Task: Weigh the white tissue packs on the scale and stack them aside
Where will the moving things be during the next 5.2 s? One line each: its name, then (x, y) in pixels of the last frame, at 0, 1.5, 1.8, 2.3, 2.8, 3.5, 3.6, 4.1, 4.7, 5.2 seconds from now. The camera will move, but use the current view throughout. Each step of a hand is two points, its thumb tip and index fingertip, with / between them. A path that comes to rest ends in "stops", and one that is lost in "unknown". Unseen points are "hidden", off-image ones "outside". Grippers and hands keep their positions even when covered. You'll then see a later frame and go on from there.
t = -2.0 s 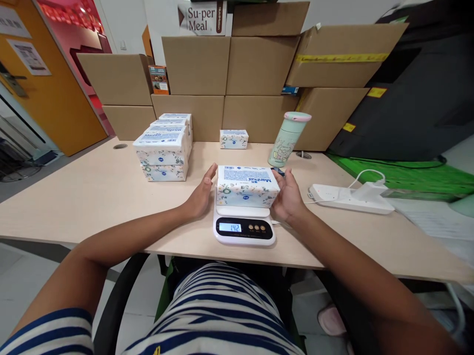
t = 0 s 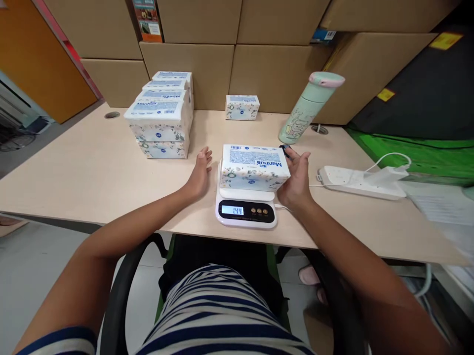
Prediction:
white floral tissue pack: (253, 168) (253, 168) (253, 168) (251, 165) (250, 170) (188, 177) (165, 180) (158, 171) (159, 168) (152, 161)
right hand: (313, 150)/(284, 149) (300, 154)/(279, 155) (301, 158)/(279, 154) (284, 177)/(300, 137) (259, 182)/(277, 146) (243, 206)/(282, 153) (245, 204)/(288, 154) (272, 181)/(331, 150) (274, 175)/(322, 146) (240, 118)/(239, 99)

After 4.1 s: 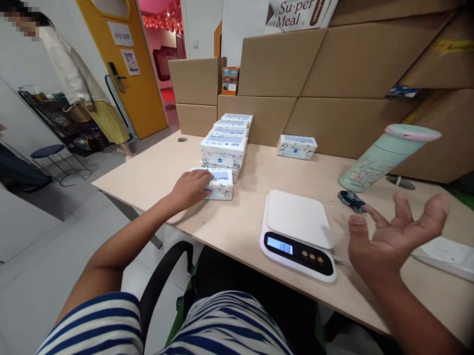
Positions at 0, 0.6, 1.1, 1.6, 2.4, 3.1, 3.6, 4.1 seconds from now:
white floral tissue pack: (296, 147) (296, 147) (293, 140) (292, 147) (288, 162) (297, 198) (303, 200) (301, 198)
left hand: (207, 191)/(213, 177) (223, 192)/(232, 187) (244, 206)/(257, 202) (244, 212)/(258, 207) (247, 201)/(262, 188) (265, 171)/(273, 168) (264, 176)/(270, 165) (268, 171)/(284, 167)
right hand: (336, 221)/(432, 203) (340, 215)/(416, 195) (298, 151)/(299, 134) (284, 156)/(288, 143) (280, 171)/(285, 148) (306, 222)/(289, 179) (375, 189)/(348, 172) (357, 186)/(318, 180)

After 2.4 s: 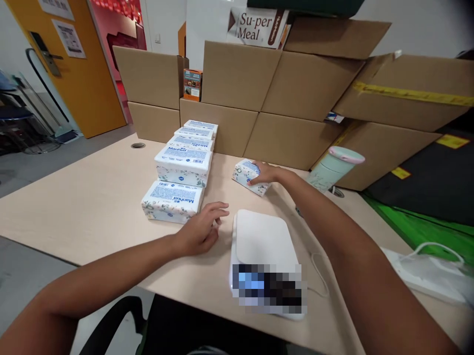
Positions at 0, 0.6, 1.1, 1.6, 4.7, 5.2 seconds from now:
white floral tissue pack: (251, 177) (265, 225) (270, 225) stops
left hand: (213, 230)/(229, 217) (232, 196)/(239, 189) (231, 202)/(236, 186) (235, 197)/(250, 189) unknown
right hand: (245, 187)/(248, 163) (274, 253)/(255, 203) (329, 215)/(303, 193) (313, 209)/(281, 202) (325, 212)/(296, 200) (324, 212)/(297, 201)

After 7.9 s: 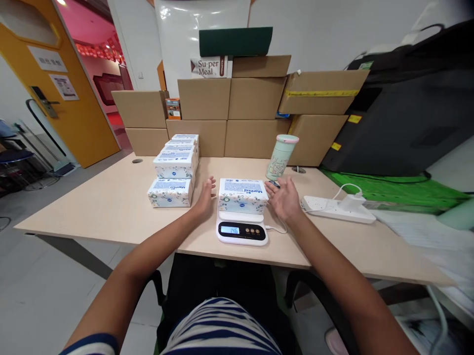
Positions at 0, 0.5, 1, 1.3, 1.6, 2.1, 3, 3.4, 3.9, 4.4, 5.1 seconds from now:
white floral tissue pack: (243, 195) (168, 154) (168, 184) (168, 182) (168, 182) (168, 182) (248, 196) (243, 199) stops
left hand: (212, 180)/(218, 181) (131, 142)/(122, 133) (160, 192)/(154, 185) (165, 198)/(159, 189) (166, 199)/(159, 187) (142, 189)/(150, 180) (218, 205)/(226, 187) (218, 186)/(219, 184) (200, 169)/(202, 162) (204, 180)/(219, 182) (202, 178)/(214, 181)
right hand: (284, 179)/(269, 177) (174, 183)/(186, 128) (178, 193)/(173, 182) (232, 174)/(229, 162) (271, 189)/(276, 174) (265, 189)/(267, 176) (268, 211)/(274, 186) (254, 218)/(258, 196) (277, 182)/(282, 169) (272, 182)/(276, 173) (276, 179)/(277, 173)

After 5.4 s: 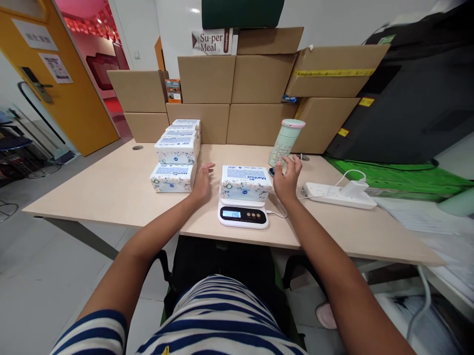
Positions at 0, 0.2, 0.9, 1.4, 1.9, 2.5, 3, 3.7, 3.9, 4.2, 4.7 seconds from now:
white floral tissue pack: (173, 177) (173, 177) (173, 177) (173, 177) (173, 177) (173, 177) (173, 177) (173, 177) (173, 177) (173, 177) (161, 180)
white floral tissue pack: (245, 182) (245, 182) (245, 182) (242, 183) (237, 168) (230, 152) (220, 146) (220, 145) (215, 142) stops
left hand: (203, 161)/(215, 165) (202, 162)/(214, 165) (201, 163)/(213, 166) (223, 181)/(225, 168) (220, 174)/(217, 164) (221, 181)/(224, 174) (220, 181)/(225, 177) (221, 185)/(224, 181) (219, 181)/(222, 177) (157, 163)/(158, 159) (142, 162)/(151, 169)
right hand: (278, 162)/(279, 157) (278, 162)/(279, 157) (275, 163)/(276, 158) (250, 181)/(249, 167) (243, 184)/(240, 166) (225, 162)/(220, 147) (214, 155)/(211, 142) (216, 153)/(212, 140) (219, 141)/(214, 132) (208, 167)/(206, 157) (182, 192)/(180, 175)

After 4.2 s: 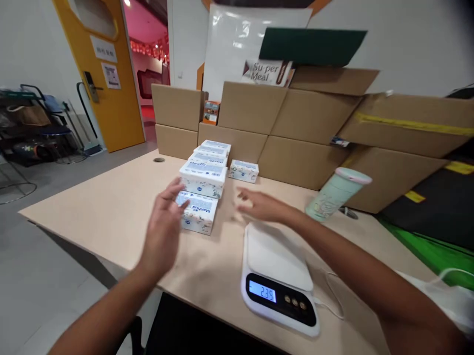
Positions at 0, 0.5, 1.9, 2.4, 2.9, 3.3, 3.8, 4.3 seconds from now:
white floral tissue pack: (196, 212) (178, 204) (280, 229) stops
left hand: (183, 196)/(185, 188) (163, 182)/(170, 188) unknown
right hand: (237, 202)/(234, 186) (201, 227)/(201, 202) (351, 219)/(307, 203) (313, 225)/(299, 205) (345, 217)/(310, 202) (349, 218)/(309, 204) (346, 216)/(309, 207) (344, 216)/(307, 210)

